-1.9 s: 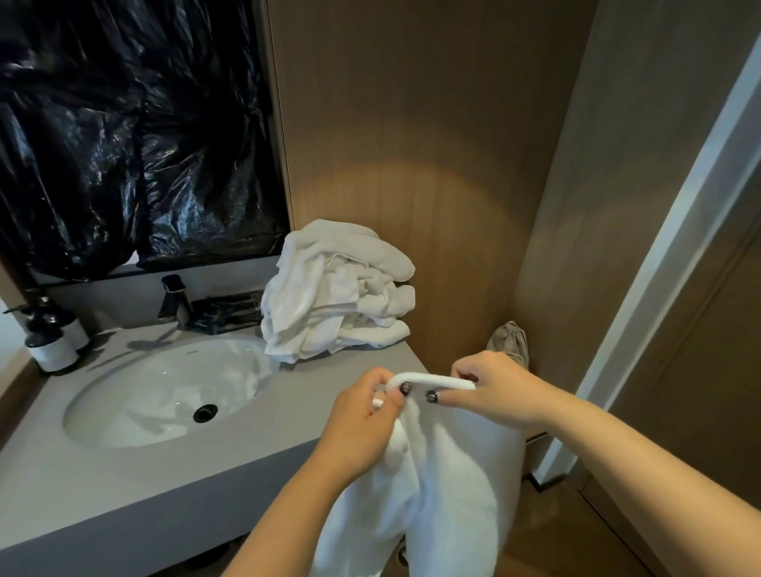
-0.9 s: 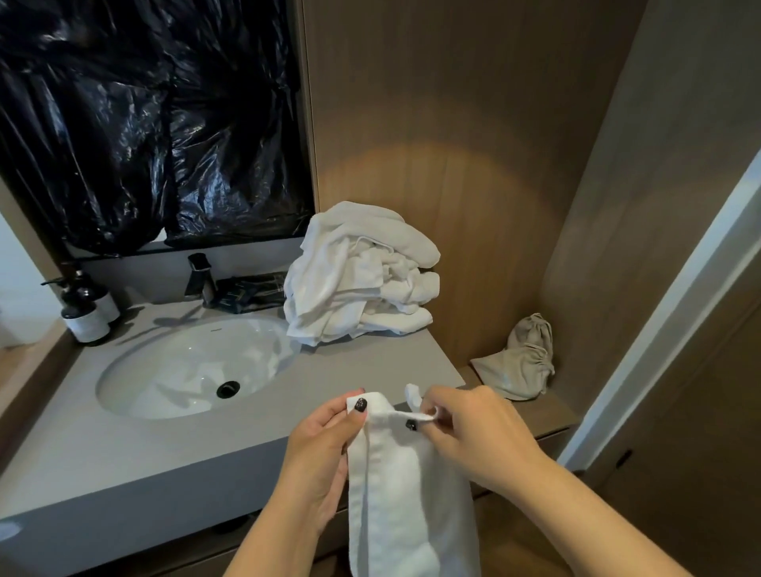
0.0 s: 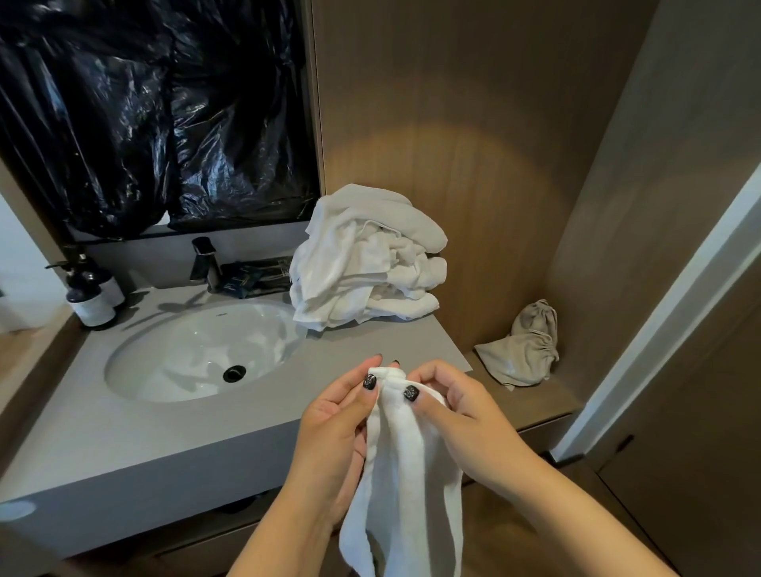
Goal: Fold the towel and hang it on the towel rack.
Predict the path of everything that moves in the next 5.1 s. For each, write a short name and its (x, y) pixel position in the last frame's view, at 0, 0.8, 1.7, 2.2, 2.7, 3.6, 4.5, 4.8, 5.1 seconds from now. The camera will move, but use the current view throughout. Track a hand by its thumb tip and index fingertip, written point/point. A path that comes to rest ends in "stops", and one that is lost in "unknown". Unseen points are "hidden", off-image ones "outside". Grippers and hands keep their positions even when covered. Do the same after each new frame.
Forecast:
white hand towel: (407, 488) (407, 495) (380, 442) (408, 375) (427, 397) (438, 399) (458, 412) (439, 426) (408, 419)
left hand: (379, 388)/(382, 358) (407, 404)/(404, 360) (371, 295)/(359, 291) (313, 263)/(296, 278) (291, 288)/(272, 304) (315, 335)/(333, 321) (322, 358)/(328, 357) (315, 368)/(315, 363) (290, 362)/(292, 359)
right hand: (405, 391)/(398, 394) (407, 384)/(415, 386) (407, 420)/(428, 437) (528, 350)/(519, 345) (539, 322)/(533, 353) (574, 340)/(573, 317) (564, 346)/(569, 348) (550, 339)/(539, 341) (489, 330)/(480, 331)

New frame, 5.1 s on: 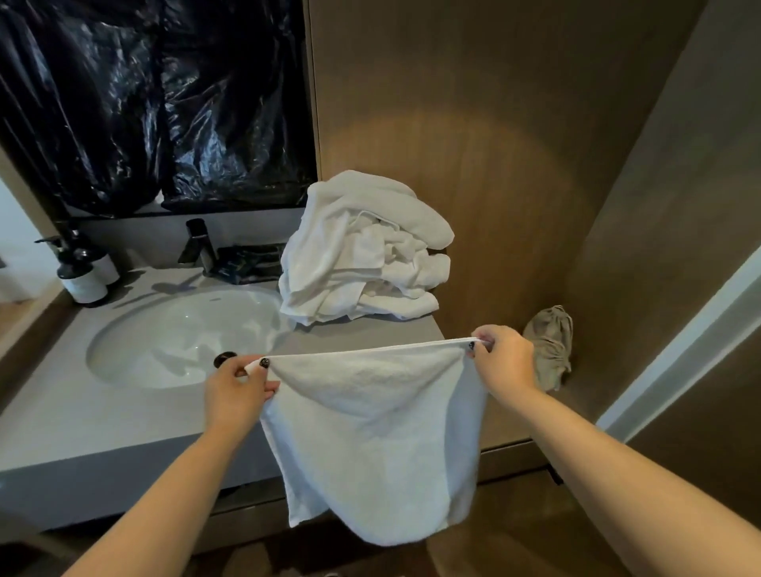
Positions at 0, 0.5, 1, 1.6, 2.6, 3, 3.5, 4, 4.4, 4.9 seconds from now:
white hand towel: (378, 434) (346, 376) (347, 360) (348, 355) (332, 356) (396, 346) (477, 364) (455, 370) (353, 330) (343, 411)
left hand: (258, 362)/(260, 359) (279, 355)/(273, 350) (331, 370)/(324, 347) (297, 368)/(292, 347) (302, 359)/(296, 361) (383, 346)/(376, 370) (390, 355)/(357, 373) (334, 317)/(294, 328) (243, 247)/(221, 274) (266, 350)/(265, 346)
right hand: (478, 343)/(469, 343) (417, 341)/(423, 325) (354, 375)/(360, 348) (325, 371)/(319, 354) (301, 325)/(300, 323) (404, 265)/(403, 267) (555, 228)/(555, 238) (570, 230)/(564, 240) (517, 235)/(511, 252) (478, 313)/(483, 338)

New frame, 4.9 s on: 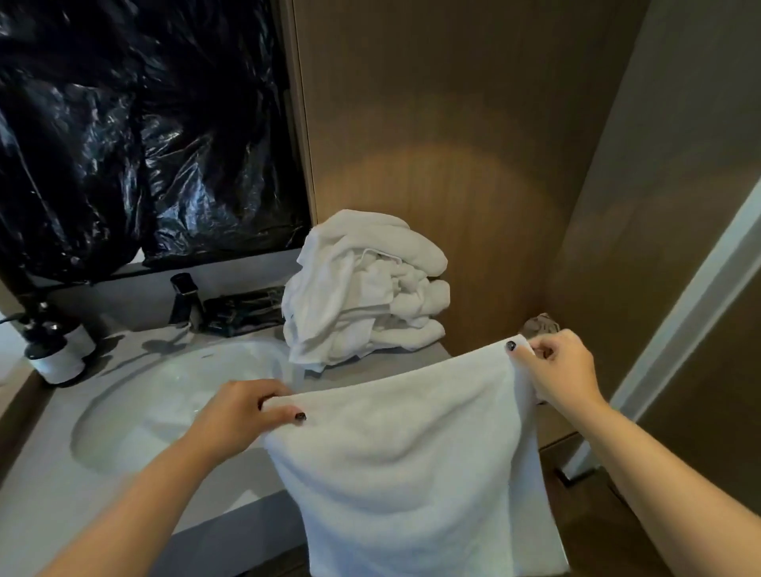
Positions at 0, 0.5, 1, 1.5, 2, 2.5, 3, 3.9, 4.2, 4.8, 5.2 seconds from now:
white hand towel: (414, 470) (377, 414) (383, 394) (377, 401) (377, 401) (381, 401) (394, 412) (433, 403) (444, 368) (482, 373) (542, 338)
left hand: (301, 411)/(301, 407) (295, 391)/(294, 399) (363, 411)/(351, 387) (313, 408)/(287, 390) (312, 416)/(295, 395) (439, 379)/(435, 361) (440, 369)/(427, 354) (399, 324)/(397, 329) (367, 329)/(373, 327) (401, 260)/(397, 292) (465, 246)/(481, 251)
right hand: (512, 340)/(522, 365) (455, 349)/(452, 356) (371, 414)/(360, 390) (411, 376)/(417, 352) (438, 370)/(448, 357) (480, 385)/(490, 382) (460, 462)/(468, 464) (559, 412)/(560, 430) (587, 339)/(603, 358) (599, 309)/(577, 312) (557, 257)/(554, 264)

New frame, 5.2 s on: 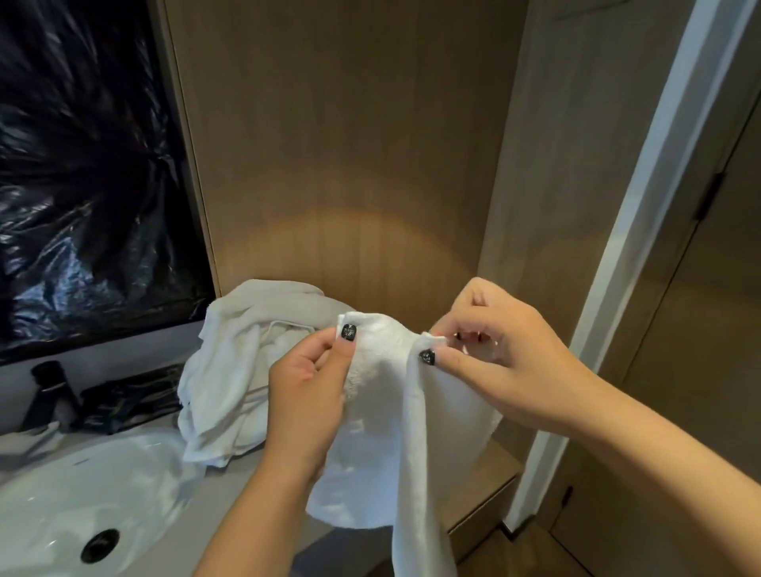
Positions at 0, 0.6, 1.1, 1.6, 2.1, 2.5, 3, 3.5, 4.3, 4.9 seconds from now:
white hand towel: (398, 452) (434, 465) (433, 447) (424, 422) (329, 388) (363, 383) (328, 415) (365, 351) (323, 513) (313, 504)
left hand: (348, 330)/(365, 334) (379, 333)/(405, 323) (394, 332)/(417, 347) (404, 352)/(406, 317) (294, 313)/(299, 287) (306, 300)/(302, 291) (297, 326)/(269, 322) (316, 417)/(304, 428) (211, 499)/(212, 512) (210, 489)/(195, 487)
right hand: (427, 344)/(426, 350) (398, 331)/(402, 306) (413, 333)/(410, 328) (393, 321)/(404, 310) (390, 335)/(408, 343) (387, 276)/(392, 248) (310, 279)/(335, 300) (370, 194)/(389, 222) (407, 402)/(412, 429) (384, 420)/(403, 421)

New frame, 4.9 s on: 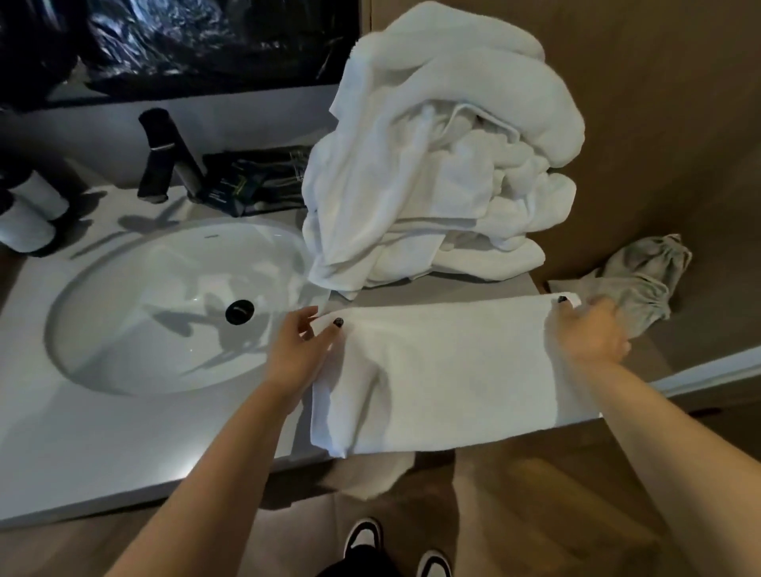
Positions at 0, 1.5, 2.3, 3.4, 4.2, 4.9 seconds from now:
white hand towel: (449, 375) (469, 373) (462, 380) (462, 380) (466, 363) (458, 340)
left hand: (336, 320)/(320, 309) (333, 430)/(322, 446) (379, 363)/(350, 322) (427, 445)/(446, 384) (342, 415)/(353, 415) (328, 329)/(317, 351)
right hand: (565, 302)/(589, 310) (391, 352)/(397, 317) (450, 345)/(461, 302) (519, 427)/(491, 372) (597, 398)/(562, 375) (587, 328)/(588, 328)

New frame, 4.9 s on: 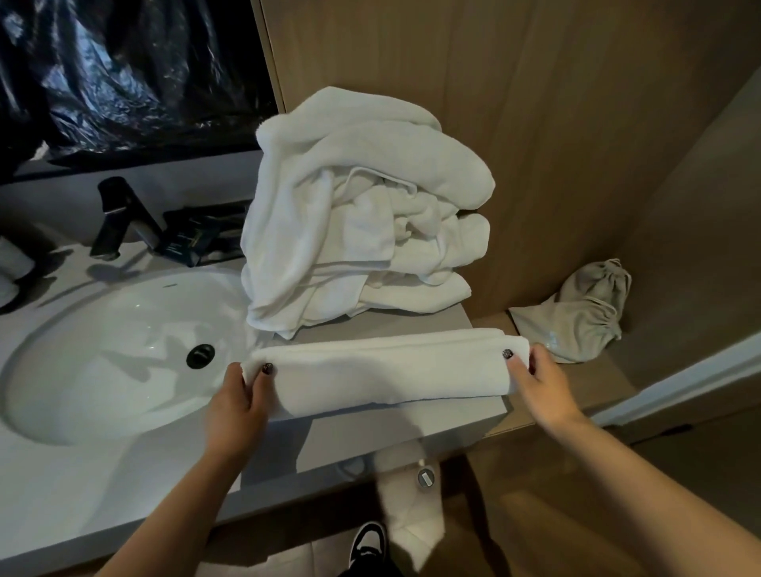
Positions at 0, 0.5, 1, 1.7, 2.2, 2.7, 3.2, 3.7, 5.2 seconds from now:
white hand towel: (386, 371) (379, 372) (375, 370) (375, 370) (375, 370) (378, 373) (421, 378) outside hidden
left hand: (263, 368)/(252, 389) (264, 357)/(250, 374) (345, 375)/(346, 358) (327, 379)/(297, 353) (309, 362)/(289, 340) (365, 372)/(354, 339) (481, 350)/(471, 308) outside unknown
right hand: (508, 353)/(511, 353) (490, 340)/(499, 344) (412, 383)/(397, 348) (425, 356)/(449, 324) (448, 343)/(481, 317) (480, 346)/(496, 345) (531, 303)/(519, 257) outside unknown

